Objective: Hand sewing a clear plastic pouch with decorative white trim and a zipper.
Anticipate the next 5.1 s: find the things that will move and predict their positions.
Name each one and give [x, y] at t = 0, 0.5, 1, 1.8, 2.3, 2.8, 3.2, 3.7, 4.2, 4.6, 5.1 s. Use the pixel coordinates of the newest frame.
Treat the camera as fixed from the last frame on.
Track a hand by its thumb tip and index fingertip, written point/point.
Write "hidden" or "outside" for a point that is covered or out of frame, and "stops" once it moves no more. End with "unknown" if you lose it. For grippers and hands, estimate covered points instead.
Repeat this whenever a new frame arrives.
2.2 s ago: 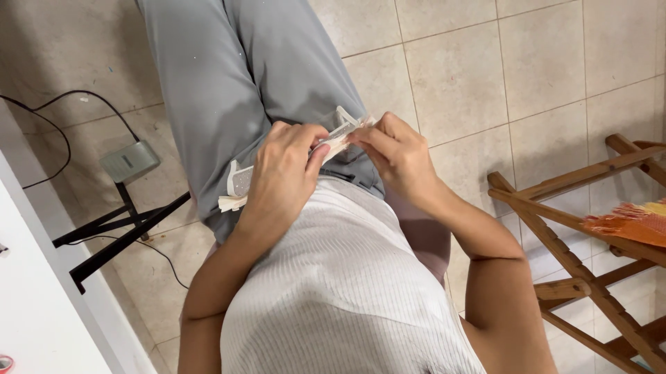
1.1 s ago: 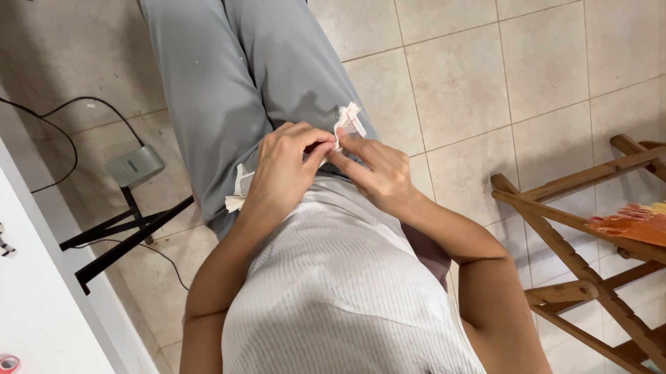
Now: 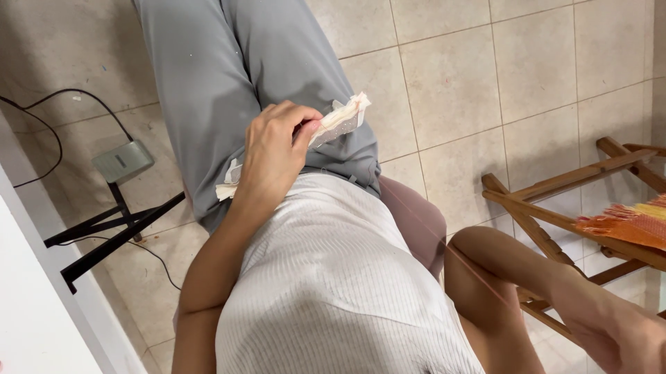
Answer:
clear plastic zipper pouch with white trim: [323, 130] [322, 140] [325, 139] [324, 141] [330, 146] [338, 131] [329, 140] [327, 136] [324, 145] [318, 146] [319, 146]
sewing needle with pink thread: [489, 287] [343, 133] [338, 134] [339, 131] [337, 142] [328, 147] [317, 195] [500, 318] [349, 158] [331, 140] [334, 137]
left hand: [319, 122]/[320, 122] [316, 141]/[314, 141] [320, 140]/[318, 143] [309, 147]/[317, 143] [321, 148]/[326, 151] [319, 147]/[326, 151] [316, 140]/[321, 139] [309, 135]/[320, 132] [311, 146]/[311, 144] [309, 152]/[307, 152] [307, 153]/[308, 157]
right hand: [499, 231]/[522, 250] [358, 127]/[347, 133] [349, 127]/[341, 135] [350, 123]/[344, 131] [345, 137]/[338, 141] [332, 161]/[324, 156] [327, 214]/[320, 217] [622, 362]/[601, 373] [362, 162]/[356, 162] [347, 138]/[335, 141] [346, 133]/[337, 139]

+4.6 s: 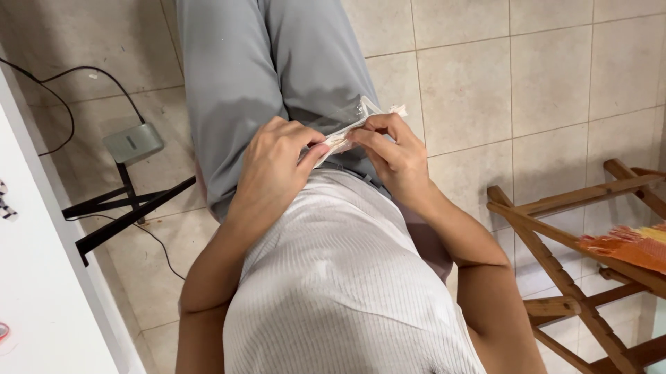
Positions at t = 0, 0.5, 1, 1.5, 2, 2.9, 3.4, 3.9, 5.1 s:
clear plastic zipper pouch with white trim: [334, 142] [335, 142] [338, 140] [340, 144] [344, 137] [340, 135] [340, 131] [343, 131] [333, 133]
sewing needle with pink thread: [348, 137] [350, 134] [342, 137] [346, 141] [344, 146] [339, 248] [494, 276] [379, 160] [353, 117]
left hand: [324, 148]/[322, 148] [323, 149]/[323, 152] [329, 149]/[328, 148] [329, 153]/[333, 154] [331, 152]/[338, 154] [320, 135]/[324, 134] [317, 132]/[323, 134] [321, 134]/[331, 131] [322, 133]/[332, 118]
right hand: [363, 136]/[352, 139] [364, 131]/[354, 136] [351, 136]/[344, 141] [353, 133]/[346, 144] [354, 140]/[345, 145] [376, 259]/[373, 271] [637, 309]/[601, 311] [381, 164]/[375, 163] [358, 117]/[354, 120]

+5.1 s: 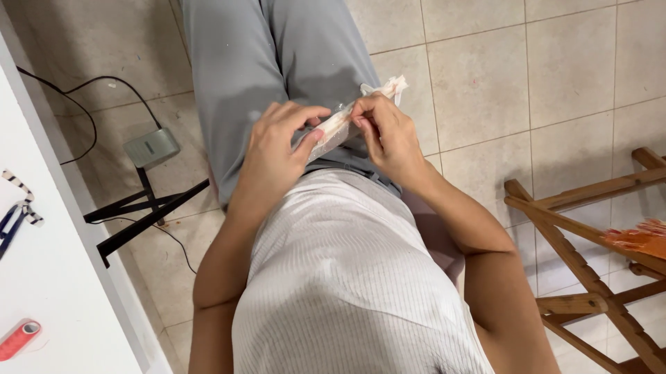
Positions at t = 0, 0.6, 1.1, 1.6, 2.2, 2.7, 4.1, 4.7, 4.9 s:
clear plastic zipper pouch with white trim: [333, 131] [347, 125] [342, 140] [344, 134] [329, 113] [327, 114] [319, 116] [329, 107] [332, 104]
sewing needle with pink thread: [353, 114] [346, 105] [344, 124] [351, 119] [349, 101] [330, 70] [267, 31] hidden hidden
left hand: [322, 131]/[331, 116] [339, 114]/[337, 117] [340, 119]/[338, 123] [337, 122]/[336, 125] [312, 112]/[315, 115] [284, 89]/[289, 99] [247, 40]/[254, 33] [312, 88]/[307, 65] [310, 87]/[305, 66]
right hand: [359, 114]/[355, 117] [353, 105]/[349, 103] [344, 123]/[345, 123] [360, 125]/[358, 129] [351, 105]/[352, 109] [332, 64]/[334, 70] [325, 75]/[325, 68] [323, 44]/[327, 50] [323, 55]/[325, 52]

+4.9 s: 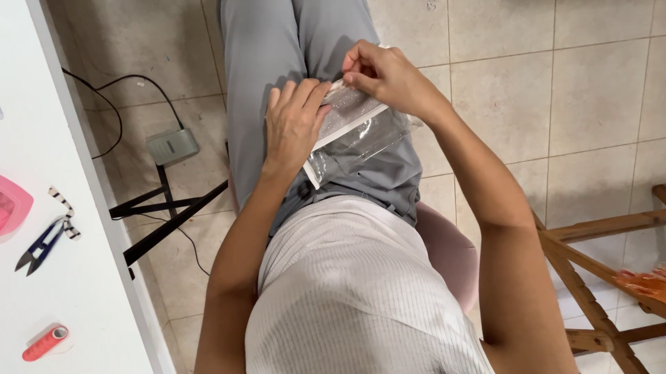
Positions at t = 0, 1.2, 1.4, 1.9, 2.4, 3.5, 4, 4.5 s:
clear plastic zipper pouch with white trim: [352, 125] [335, 125] [336, 122] [336, 123] [348, 116] [350, 130] [353, 128] [359, 135]
sewing needle with pink thread: hidden [257, 90] [242, 92] [196, 92] [196, 81] hidden hidden [334, 77]
left hand: [330, 105]/[328, 85] [243, 90]/[247, 94] [225, 90]/[227, 98] [182, 87]/[177, 92] [188, 90]/[184, 82] [320, 110]/[307, 79] [321, 120]/[333, 118] [344, 124]/[338, 122]
right hand: [347, 76]/[348, 74] [352, 74]/[347, 76] [353, 75]/[338, 69] [354, 80]/[337, 70] [230, 117]/[196, 61] unknown

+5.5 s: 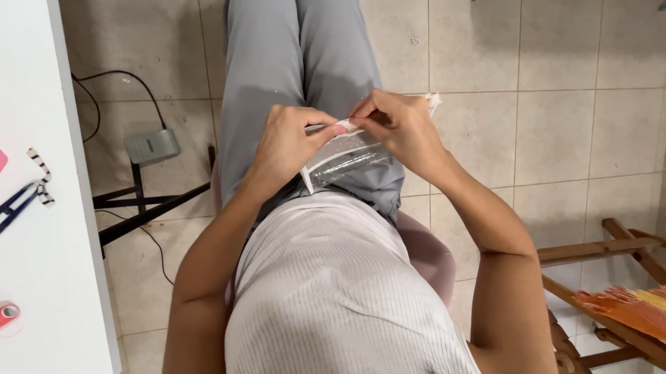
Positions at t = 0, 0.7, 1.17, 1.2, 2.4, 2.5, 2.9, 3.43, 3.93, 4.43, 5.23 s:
clear plastic zipper pouch with white trim: [352, 148] [354, 146] [356, 143] [356, 142] [363, 128] [363, 128] [356, 146] [361, 145] [368, 129] [365, 133] [359, 134]
sewing needle with pink thread: [351, 121] [364, 126] [366, 129] [366, 128] [357, 134] [352, 135] [361, 132] [362, 138] [355, 155] [348, 234] [365, 157]
left hand: [339, 131]/[344, 128] [339, 131]/[347, 126] [333, 139]/[342, 134] [333, 140]/[342, 135] [340, 141]/[348, 138] [342, 143]/[351, 140] [337, 145]/[347, 145] [343, 153]/[354, 152] [347, 154]/[356, 152] [336, 144]/[343, 144] [323, 150]/[322, 147]
right hand: [351, 125]/[356, 121] [379, 118]/[371, 127] [384, 122]/[372, 132] [383, 123]/[372, 131] [372, 134]/[366, 140] [368, 132]/[362, 141] [375, 129]/[366, 134] [375, 134]/[364, 139] [356, 163]/[354, 152] [377, 244]/[358, 245] [386, 158]/[374, 163]

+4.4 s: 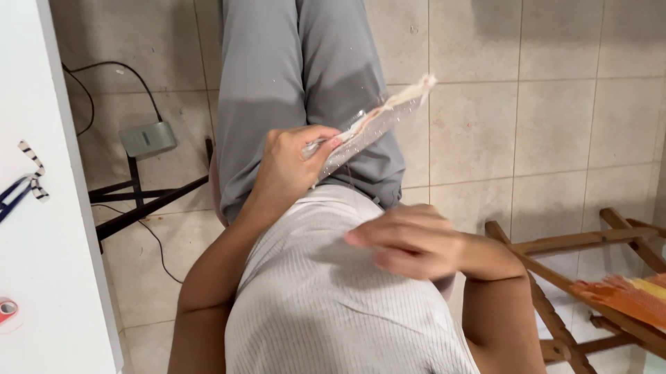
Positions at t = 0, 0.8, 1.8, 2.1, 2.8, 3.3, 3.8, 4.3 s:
clear plastic zipper pouch with white trim: [364, 128] [358, 128] [357, 120] [358, 116] [358, 116] [351, 117] [350, 112] [352, 109]
sewing needle with pink thread: [347, 231] [364, 152] [342, 147] [341, 151] [331, 164] [455, 314] [336, 155] [323, 158]
left hand: [334, 140]/[342, 139] [321, 146]/[320, 143] [321, 160]/[327, 156] [323, 164]/[334, 159] [327, 166]/[334, 157] [312, 153]/[308, 152] [302, 168]/[302, 158] [305, 169]/[308, 160]
right hand: [376, 241]/[357, 242] [386, 153]/[373, 159] [350, 143]/[347, 148] [351, 146]/[343, 152] [337, 172]/[332, 176] [527, 328]/[529, 345] [350, 150]/[339, 156] [333, 157]/[330, 162]

